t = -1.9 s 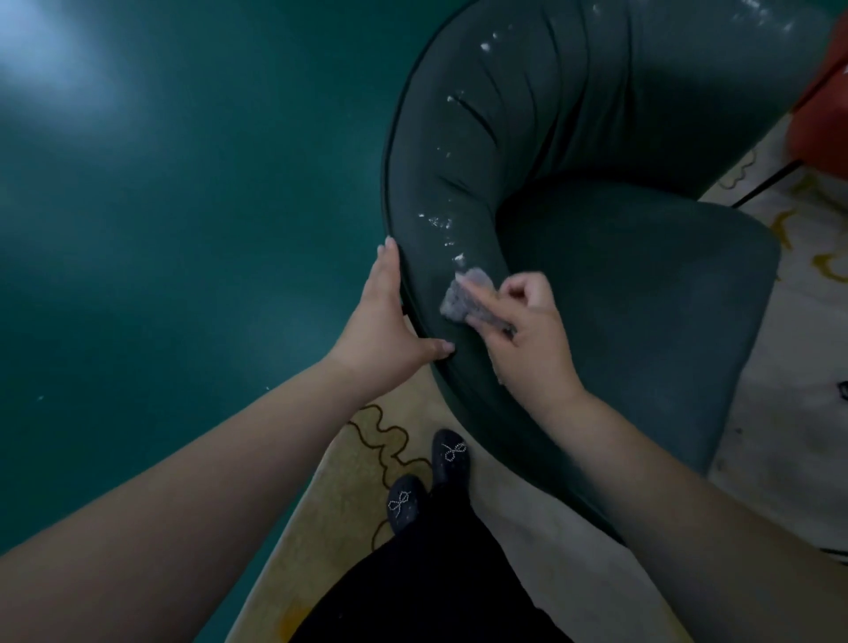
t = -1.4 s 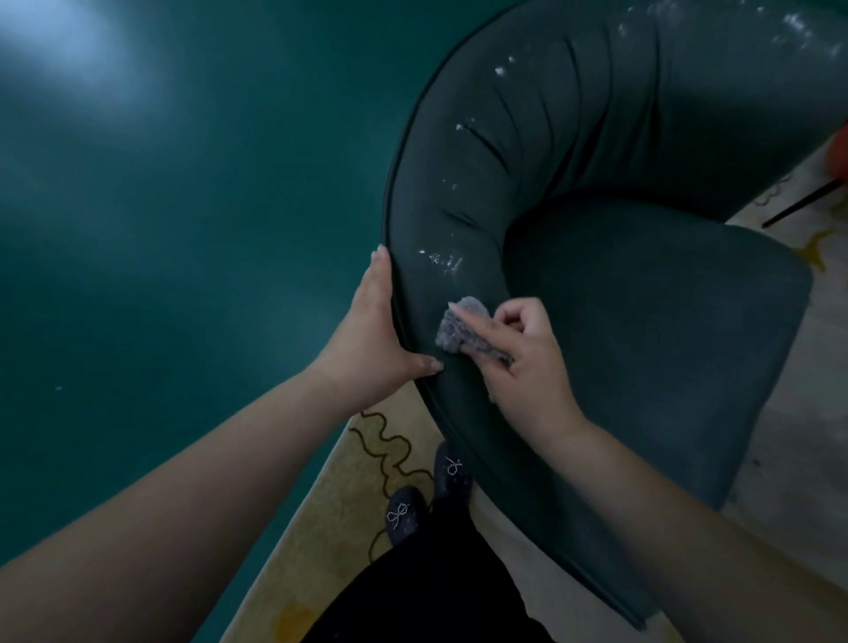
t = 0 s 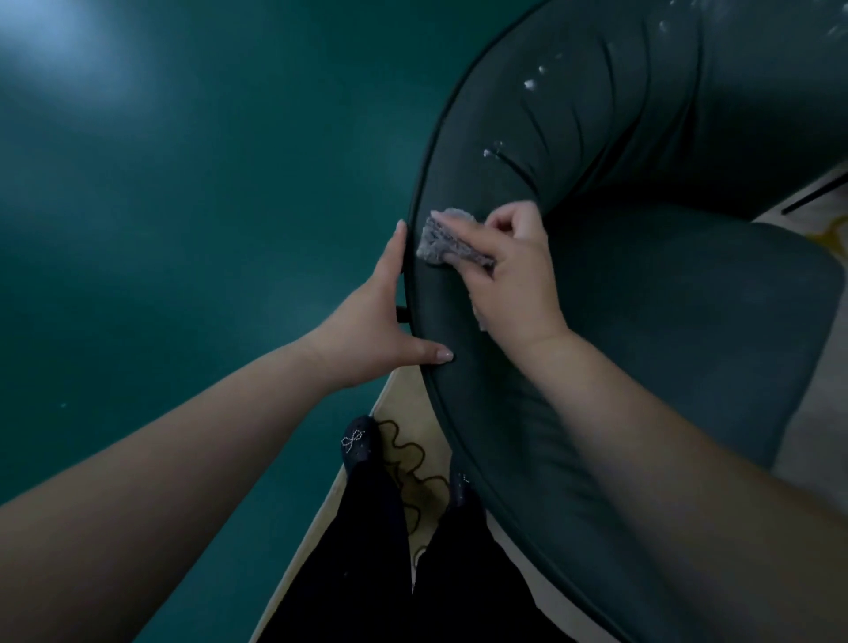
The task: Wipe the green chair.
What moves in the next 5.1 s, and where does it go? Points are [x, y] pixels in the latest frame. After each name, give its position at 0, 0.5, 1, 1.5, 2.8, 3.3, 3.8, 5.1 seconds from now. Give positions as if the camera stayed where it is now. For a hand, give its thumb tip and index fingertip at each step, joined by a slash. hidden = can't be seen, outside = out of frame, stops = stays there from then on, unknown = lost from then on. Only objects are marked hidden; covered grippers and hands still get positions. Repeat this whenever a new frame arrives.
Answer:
small grey cloth: [444, 237] [468, 218] [478, 228] [496, 157] [505, 169] [528, 91] [555, 67] [650, 18]
left hand: [444, 353]/[399, 224] [436, 297]/[416, 162] [444, 263]/[424, 139] [444, 228]/[433, 115] [463, 153]/[485, 35] [486, 118]/[513, 14] [502, 104]/[525, 9] [559, 33]/outside
right hand: [452, 258]/[438, 210] [473, 240]/[478, 186] [477, 248]/[487, 195] [501, 169]/[510, 124] [503, 158]/[505, 166] [517, 116]/[529, 80] [553, 79]/[562, 52] [650, 22]/[653, 12]

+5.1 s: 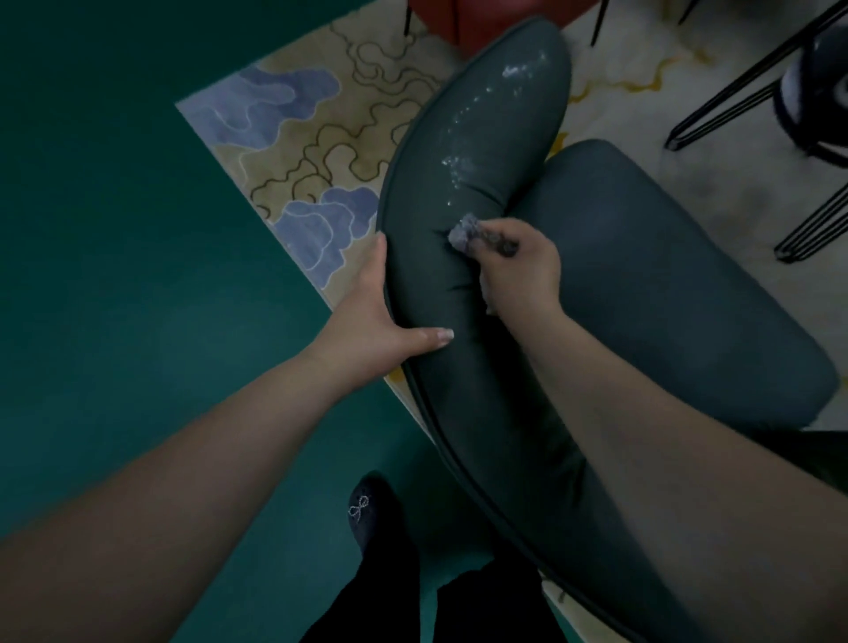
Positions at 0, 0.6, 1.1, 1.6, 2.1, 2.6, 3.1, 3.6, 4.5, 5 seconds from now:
small grey cloth: [469, 235] [469, 245] [494, 124] [464, 145] [459, 163] [456, 188] [454, 181] [457, 184] [447, 113] [460, 114]
left hand: [452, 331]/[384, 225] [438, 249]/[401, 173] [419, 168]/[393, 134] [412, 172]/[398, 136] [412, 174]/[397, 136] [409, 175]/[396, 142] [406, 171]/[395, 141] [404, 173]/[395, 143] [411, 174]/[398, 140] [424, 159]/[403, 134]
right hand: [470, 235]/[468, 231] [471, 254]/[473, 238] [493, 129]/[493, 113] [466, 158]/[470, 119] [463, 176]/[469, 145] [463, 198]/[460, 162] [465, 188]/[464, 157] [461, 196]/[463, 164] [449, 119]/[450, 97] [458, 124]/[462, 93]

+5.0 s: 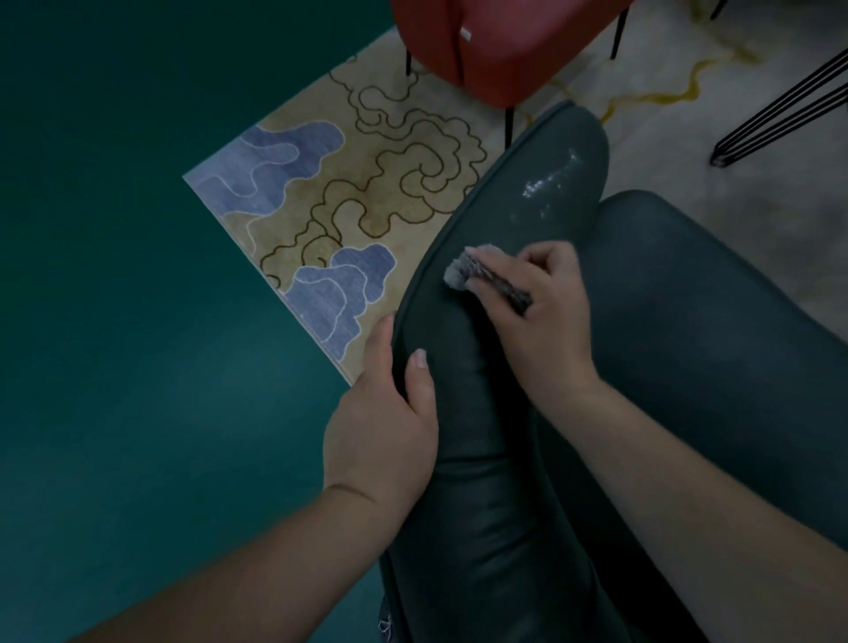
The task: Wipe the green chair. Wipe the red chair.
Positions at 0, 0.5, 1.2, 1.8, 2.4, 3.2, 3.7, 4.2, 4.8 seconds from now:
small grey cloth: [470, 269] [506, 243] [553, 157] [566, 128] [522, 190] [554, 174] [591, 296] [631, 291] [356, 48]
left hand: [426, 357]/[398, 305] [469, 212]/[451, 237] [467, 215]/[450, 219] [468, 211]/[449, 216] [468, 214]/[449, 216] [464, 215]/[446, 225] [464, 215]/[446, 222] [464, 219]/[449, 232] [166, 106]/[204, 75]
right hand: [469, 282]/[471, 243] [509, 258]/[521, 219] [550, 172]/[568, 126] [572, 132]/[580, 104] [529, 205]/[528, 163] [554, 193]/[563, 153] [591, 310]/[599, 276] [638, 301]/[651, 274] [353, 26]/[395, 20]

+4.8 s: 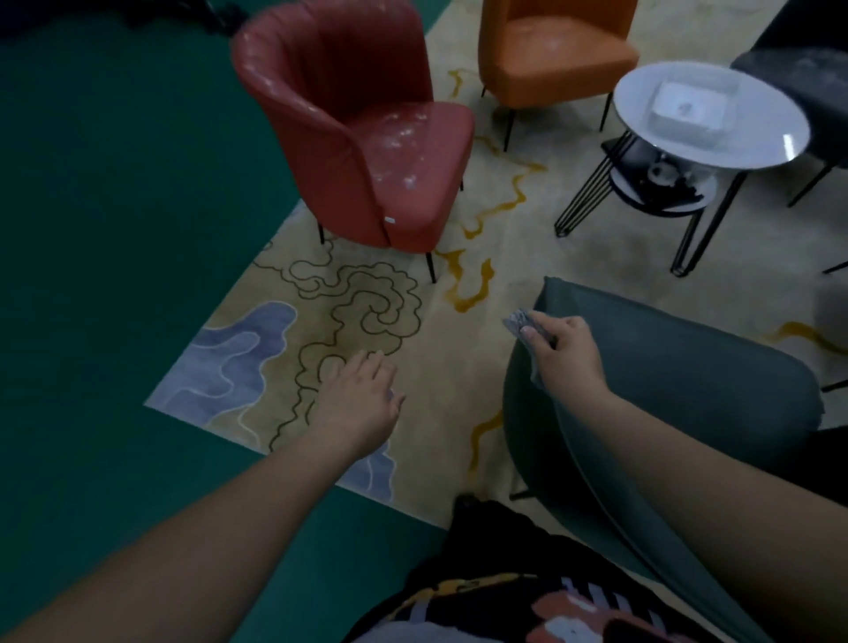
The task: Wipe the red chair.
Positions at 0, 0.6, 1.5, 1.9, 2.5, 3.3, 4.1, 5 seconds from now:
small grey cloth: [521, 326] [450, 213] [474, 124] [500, 70] [456, 38] [373, 61] [329, 152] [329, 159]
left hand: [402, 385]/[393, 354] [353, 265]/[347, 245] [392, 146]/[392, 136] [437, 102]/[429, 96] [415, 69]/[401, 68] [367, 101]/[351, 107] [350, 178]/[334, 174] [355, 182]/[337, 179]
right hand: [529, 323]/[529, 307] [455, 205]/[454, 206] [478, 116]/[479, 119] [504, 64]/[501, 68] [458, 33]/[455, 36] [375, 56]/[367, 60] [332, 148]/[324, 149] [332, 155]/[324, 158]

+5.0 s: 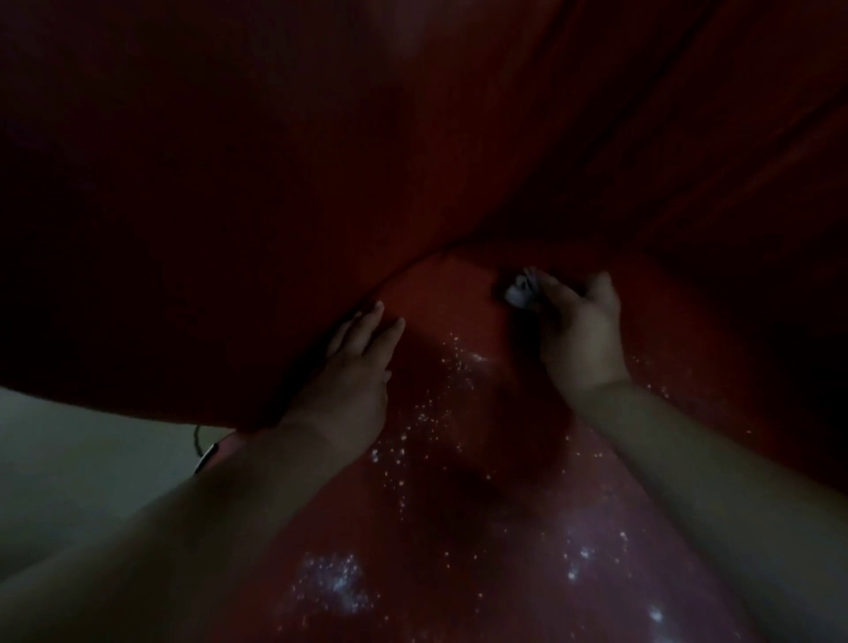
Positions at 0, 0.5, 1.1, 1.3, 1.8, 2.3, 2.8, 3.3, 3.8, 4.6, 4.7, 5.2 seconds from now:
small grey cloth: [525, 290] [473, 299] [444, 403] [442, 346] [378, 423] [378, 474] [416, 442] [399, 435] [335, 527] [301, 540] [301, 592] [313, 596]
left hand: [385, 363]/[399, 305] [360, 401]/[377, 332] [341, 438]/[352, 376] [328, 443]/[339, 382] [301, 464]/[315, 405] [284, 485]/[301, 426] [258, 514]/[283, 456] [251, 525]/[277, 464] [236, 568]/[249, 495] [203, 609]/[212, 537] [200, 619]/[208, 547] outside/[203, 572]
right hand: [536, 301]/[532, 274] [485, 305]/[486, 289] [465, 409]/[445, 378] [451, 354]/[450, 327] [397, 437]/[385, 403] [398, 487]/[375, 459] [421, 448]/[424, 423] [415, 444]/[405, 408] [354, 536]/[327, 498] [318, 552]/[297, 512] [326, 600]/[290, 566] [336, 600]/[298, 571]

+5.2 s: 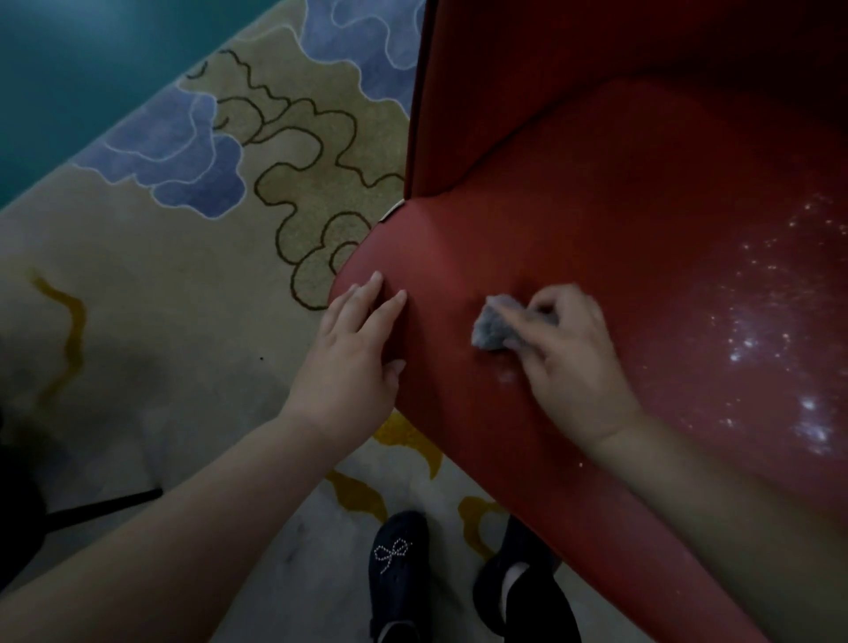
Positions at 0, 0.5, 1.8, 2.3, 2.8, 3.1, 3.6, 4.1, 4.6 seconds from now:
small grey cloth: [497, 325] [548, 294] [574, 356] [581, 334] [488, 268] [419, 309] [522, 273] [588, 388] [607, 461]
left hand: [397, 357]/[402, 285] [414, 357]/[406, 286] [480, 365]/[471, 294] [454, 340]/[466, 295] [357, 322]/[351, 277] [356, 327]/[349, 282] [379, 311]/[378, 266] [499, 354]/[498, 290] [535, 384]/[520, 311]
right hand: [513, 336]/[493, 295] [567, 304]/[553, 272] [577, 373]/[568, 330] [588, 343]/[593, 298] [495, 277]/[488, 237] [418, 310]/[411, 293] [529, 276]/[514, 255] [599, 406]/[575, 366] [612, 466]/[580, 445]

